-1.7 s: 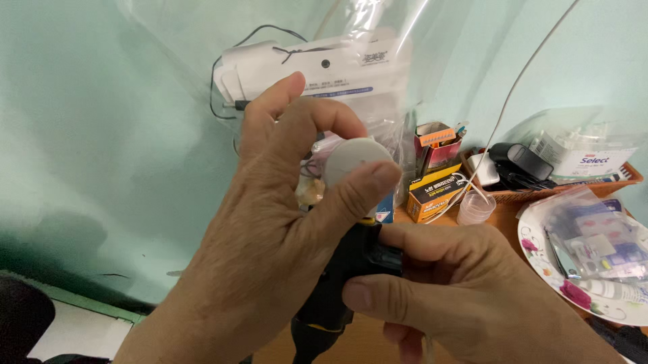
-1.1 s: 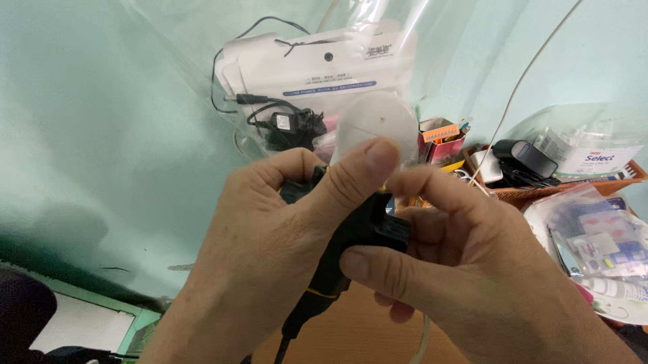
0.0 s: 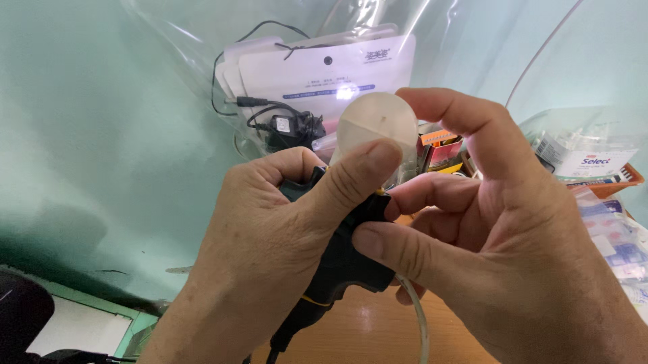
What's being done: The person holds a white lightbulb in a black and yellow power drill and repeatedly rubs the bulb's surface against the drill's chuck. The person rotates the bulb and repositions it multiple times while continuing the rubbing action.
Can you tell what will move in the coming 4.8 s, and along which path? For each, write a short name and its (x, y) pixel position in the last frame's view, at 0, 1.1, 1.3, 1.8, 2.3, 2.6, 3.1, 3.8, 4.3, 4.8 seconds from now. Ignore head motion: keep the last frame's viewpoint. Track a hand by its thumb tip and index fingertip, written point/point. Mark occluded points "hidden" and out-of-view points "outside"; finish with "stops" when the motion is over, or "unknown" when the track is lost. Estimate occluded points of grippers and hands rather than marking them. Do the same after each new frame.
round white light bulb: (378, 131) (360, 147) (355, 152) (374, 137) (370, 135) (378, 136) (373, 130) (371, 163) (358, 173) (367, 156)
black and yellow drill-like power socket: (344, 238) (336, 250) (332, 255) (340, 233) (333, 235) (337, 235) (339, 234) (343, 252) (337, 267) (336, 250)
left hand: (372, 156)/(361, 212) (376, 164)/(363, 111) (368, 165)/(360, 128) (361, 165)/(352, 215) (360, 163)/(355, 216) (365, 165)/(360, 214) (363, 156)/(352, 208) (372, 171)/(374, 131) (357, 164)/(363, 148) (348, 170)/(343, 231)
right hand: (372, 239)/(399, 108) (362, 265)/(354, 248) (364, 266)/(347, 253) (366, 254)/(364, 230) (359, 260)/(391, 106) (367, 260)/(392, 107) (370, 244)/(389, 162) (361, 266)/(359, 258) (360, 282)/(351, 265) (357, 268)/(358, 244)

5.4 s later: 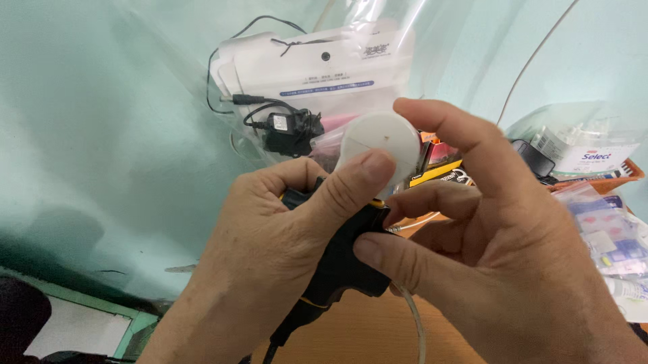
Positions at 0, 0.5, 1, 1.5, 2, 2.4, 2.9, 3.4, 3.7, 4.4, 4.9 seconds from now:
round white light bulb: (381, 147) (400, 149) (427, 135) (404, 137) (406, 122) (432, 138) (408, 120) (391, 115) (381, 128) (396, 105) (407, 110)
black and yellow drill-like power socket: (340, 246) (360, 249) (392, 235) (386, 246) (371, 230) (378, 247) (366, 239) (355, 225) (354, 240) (360, 220) (360, 227)
left hand: (365, 163)/(363, 226) (393, 159)/(377, 221) (436, 122)/(380, 118) (417, 118)/(410, 94) (381, 117)/(365, 137) (396, 159)/(376, 223) (376, 144)/(364, 210) (365, 134)/(356, 183) (399, 139)/(394, 83) (376, 129)/(397, 208) (389, 130)/(382, 204)
right hand: (377, 256)/(405, 117) (390, 233)/(421, 124) (393, 247)/(447, 111) (389, 260)/(435, 121) (381, 248)/(437, 93) (387, 249)/(440, 68) (377, 234)/(427, 85) (387, 237)/(381, 225) (381, 252)/(375, 240) (394, 238)/(388, 231) (388, 250)/(438, 86)

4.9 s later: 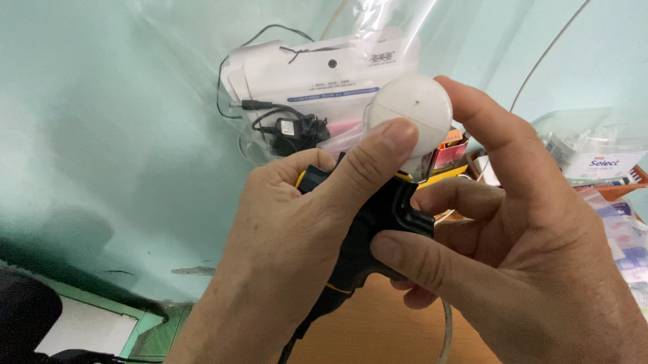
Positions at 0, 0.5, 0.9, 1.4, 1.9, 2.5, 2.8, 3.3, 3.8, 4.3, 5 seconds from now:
round white light bulb: (410, 115) (423, 114) (422, 122) (409, 117) (391, 143) (403, 108) (425, 126) (445, 122) (436, 109) (421, 138) (426, 118)
black and yellow drill-like power socket: (364, 229) (375, 232) (376, 236) (368, 227) (363, 249) (362, 220) (374, 228) (383, 231) (377, 227) (374, 237) (380, 227)
left hand: (393, 134)/(386, 206) (402, 133)/(395, 213) (403, 141)/(392, 210) (391, 143)/(382, 199) (413, 165)/(407, 101) (394, 137)/(374, 150) (409, 155)/(400, 221) (423, 157)/(400, 225) (414, 145)/(388, 196) (417, 145)/(369, 74) (442, 133)/(392, 107)
right hand: (391, 251)/(441, 92) (400, 251)/(438, 82) (401, 255)/(441, 94) (397, 241)/(386, 226) (392, 260)/(373, 246) (405, 231)/(396, 209) (410, 226)/(452, 123) (410, 230)/(473, 63) (413, 233)/(451, 94) (412, 242)/(398, 247) (416, 233)/(396, 226)

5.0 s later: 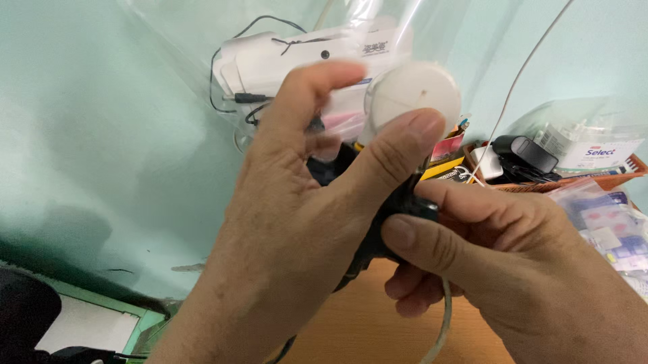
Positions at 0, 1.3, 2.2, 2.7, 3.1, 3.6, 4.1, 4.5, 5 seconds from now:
round white light bulb: (414, 104) (416, 128) (398, 123) (399, 108) (413, 119) (415, 122) (413, 111) (393, 130) (393, 109)
black and yellow drill-like power socket: (373, 217) (368, 230) (369, 234) (362, 216) (360, 225) (362, 231) (364, 222) (360, 238) (362, 233)
left hand: (428, 118)/(383, 95) (402, 144)/(380, 207) (407, 136)/(408, 81) (384, 135)/(362, 164) (392, 144)/(397, 197) (395, 142)/(380, 208) (400, 133)/(372, 185) (408, 135)/(414, 103) (406, 116)/(376, 90)
right hand: (410, 223)/(391, 217) (398, 230)/(437, 99) (396, 245)/(380, 220) (394, 235)/(395, 221) (395, 245)/(449, 92) (391, 244)/(443, 90) (399, 223)/(388, 209) (394, 239)/(385, 232) (405, 232)/(389, 218)

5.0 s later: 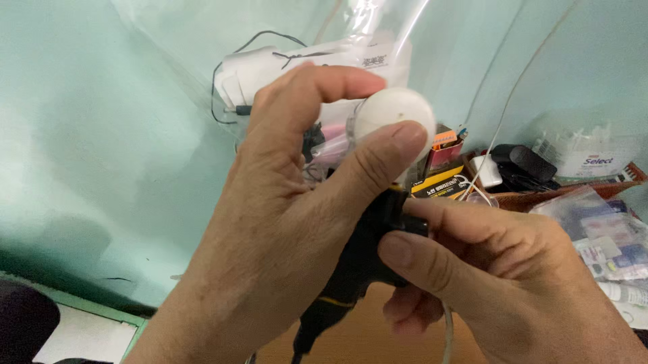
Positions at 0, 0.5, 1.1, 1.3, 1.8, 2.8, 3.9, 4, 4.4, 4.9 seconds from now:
round white light bulb: (395, 126) (413, 117) (450, 131) (449, 134) (421, 105) (395, 139) (393, 136) (396, 133) (385, 142) (372, 154)
black and yellow drill-like power socket: (363, 245) (366, 233) (382, 246) (376, 247) (364, 220) (359, 251) (357, 247) (356, 243) (356, 241) (351, 257)
left hand: (409, 136)/(378, 107) (396, 152)/(381, 206) (424, 174)/(409, 218) (424, 160)/(410, 223) (396, 141)/(382, 190) (409, 130)/(383, 115) (388, 146)/(369, 217) (387, 143)/(368, 216) (382, 142)/(335, 127) (368, 137)/(374, 117)
right hand: (407, 244)/(390, 229) (392, 251)/(405, 175) (403, 260)/(463, 71) (401, 256)/(454, 91) (393, 256)/(431, 141) (387, 267)/(391, 241) (394, 250)/(423, 124) (394, 245)/(425, 135) (385, 260)/(378, 229) (394, 266)/(383, 239)

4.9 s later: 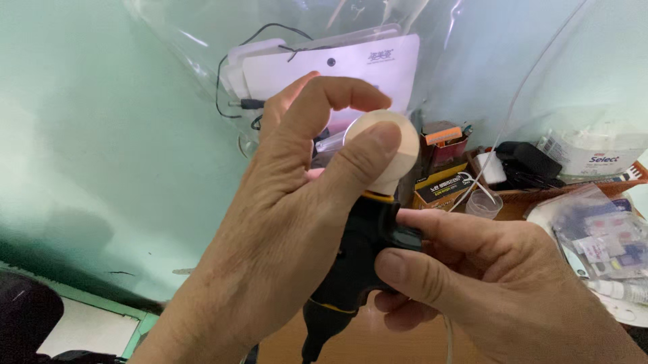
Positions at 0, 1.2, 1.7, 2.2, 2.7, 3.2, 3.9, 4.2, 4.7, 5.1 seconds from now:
round white light bulb: (382, 146) (415, 146) (379, 111) (378, 136) (370, 137) (362, 137) (360, 120) (380, 131) (392, 116) (383, 120)
black and yellow drill-like power socket: (355, 251) (365, 249) (349, 222) (349, 235) (348, 236) (345, 238) (334, 228) (338, 237) (345, 232) (345, 236)
left hand: (379, 127)/(383, 108) (405, 146)/(381, 218) (367, 121)/(358, 188) (374, 133)/(383, 95) (378, 112)/(381, 107) (368, 114)/(370, 107) (334, 141)/(348, 216) (349, 153)/(371, 211) (368, 137)/(367, 201) (358, 138)/(367, 205)
right hand: (399, 261)/(387, 233) (391, 248)/(419, 107) (377, 254)/(376, 208) (388, 258)/(373, 239) (390, 256)/(382, 245) (388, 259)/(383, 256) (375, 247)/(394, 181) (379, 252)/(410, 92) (375, 263)/(417, 85) (377, 261)/(419, 94)

